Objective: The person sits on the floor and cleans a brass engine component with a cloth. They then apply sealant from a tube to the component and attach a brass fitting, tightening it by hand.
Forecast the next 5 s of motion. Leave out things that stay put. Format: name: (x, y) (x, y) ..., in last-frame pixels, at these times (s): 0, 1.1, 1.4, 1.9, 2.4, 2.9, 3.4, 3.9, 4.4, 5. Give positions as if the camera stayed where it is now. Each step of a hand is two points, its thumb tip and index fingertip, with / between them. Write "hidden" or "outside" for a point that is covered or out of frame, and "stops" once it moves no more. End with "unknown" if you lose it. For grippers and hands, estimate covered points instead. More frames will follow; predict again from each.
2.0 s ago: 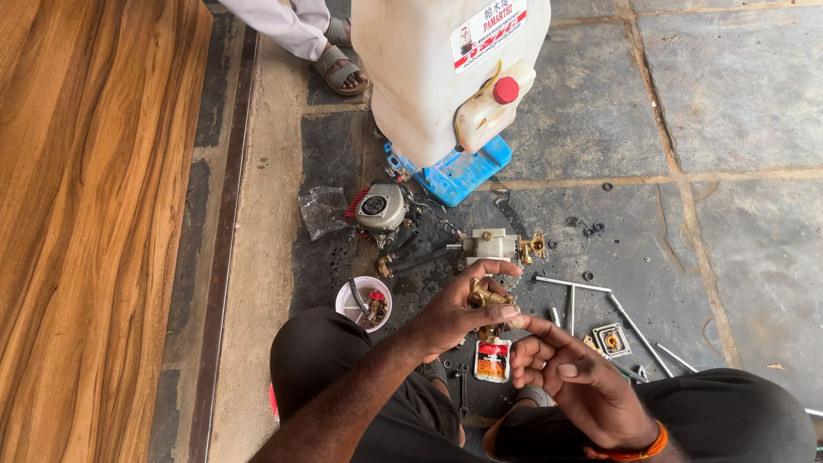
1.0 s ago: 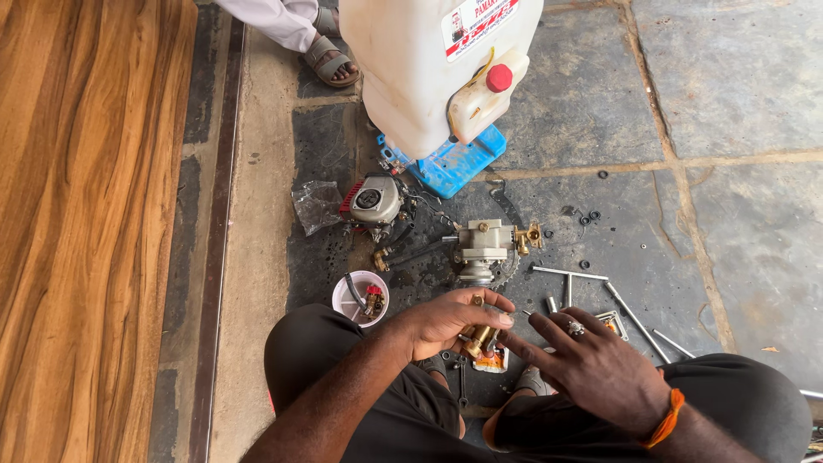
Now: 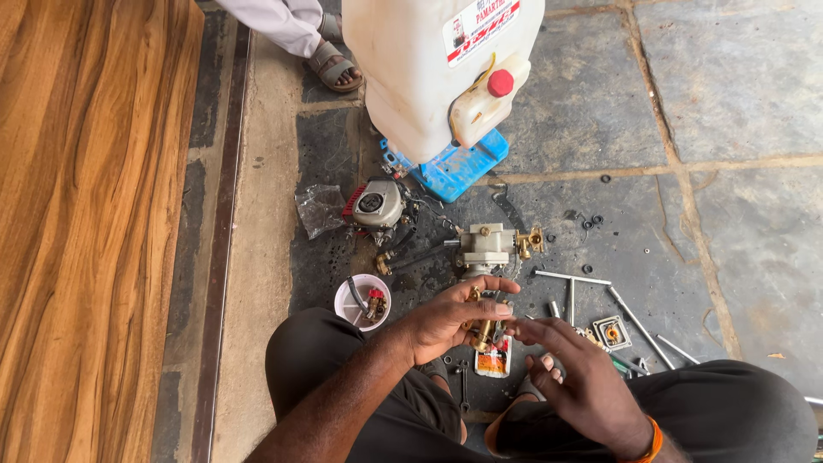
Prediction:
brass valve fitting: (484, 327) (475, 309) (482, 301) (486, 292) (486, 294) (460, 277) (470, 281) (466, 279) (436, 255) (427, 258)
left hand: (500, 307)/(513, 292) (482, 293)/(511, 269) (485, 280)/(508, 263) (491, 279)/(492, 251) (489, 276)/(499, 252) (462, 255)/(463, 241) (476, 264)/(474, 244) (472, 262)/(463, 245) (443, 237)/(424, 233) (440, 236)/(424, 234)
right hand: (532, 370)/(517, 325) (637, 388)/(547, 332) (526, 378)/(533, 301) (467, 358)/(508, 277) (599, 314)/(509, 278) (565, 311)/(514, 255) (502, 327)/(507, 265) (480, 337)/(490, 278) (487, 296)/(514, 227) (480, 300)/(461, 225)

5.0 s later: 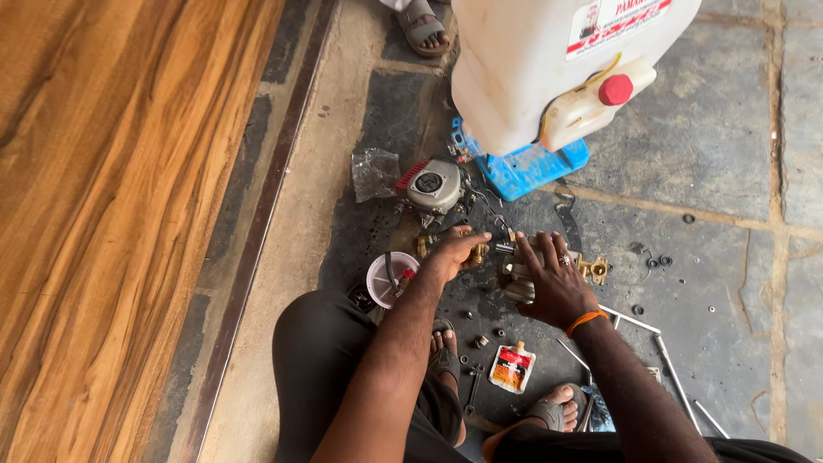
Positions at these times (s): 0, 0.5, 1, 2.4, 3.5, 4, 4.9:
brass valve fitting: (471, 253) (486, 258) (497, 257) (484, 267) (498, 255) (495, 244) (495, 244)
blue cloth rag: (599, 413) (599, 413) (599, 413) (599, 413) (599, 413) (596, 386) (519, 310)
left hand: (490, 235)/(472, 228) (501, 243)/(493, 237) (512, 242)/(503, 235) (493, 246)/(492, 250) (490, 224)/(486, 232) (478, 168)/(469, 170) (517, 273)/(505, 296)
right hand: (519, 314)/(520, 233) (527, 319)/(512, 234) (525, 318)/(515, 233) (506, 322)/(513, 235) (561, 269)/(591, 230) (590, 391)/(596, 400) (477, 361)/(491, 305)

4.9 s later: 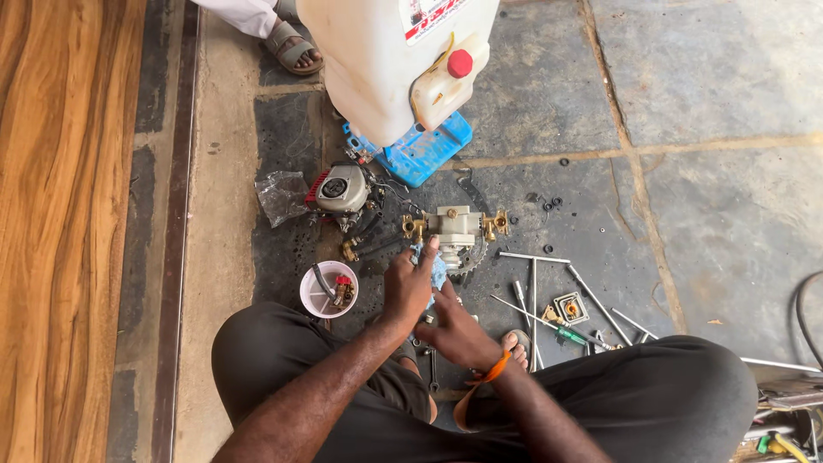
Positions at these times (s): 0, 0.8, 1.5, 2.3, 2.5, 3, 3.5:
blue cloth rag: (435, 268) (452, 284) (484, 282) (532, 330) stops
small dark metal ring: hidden hidden hidden hidden hidden (421, 296) (488, 267)
left hand: (434, 241)/(432, 266) (446, 260)/(461, 269) (458, 259)/(458, 258) (277, 334)/(217, 308) (284, 335)/(219, 307) (316, 283)/(276, 253) (479, 278)/(477, 264)
right hand: (420, 330)/(420, 277) (442, 303)/(455, 247) (480, 294)/(486, 272) (446, 307)/(443, 293) (448, 310)/(443, 301) (416, 300)/(420, 288) (486, 288)/(496, 263)

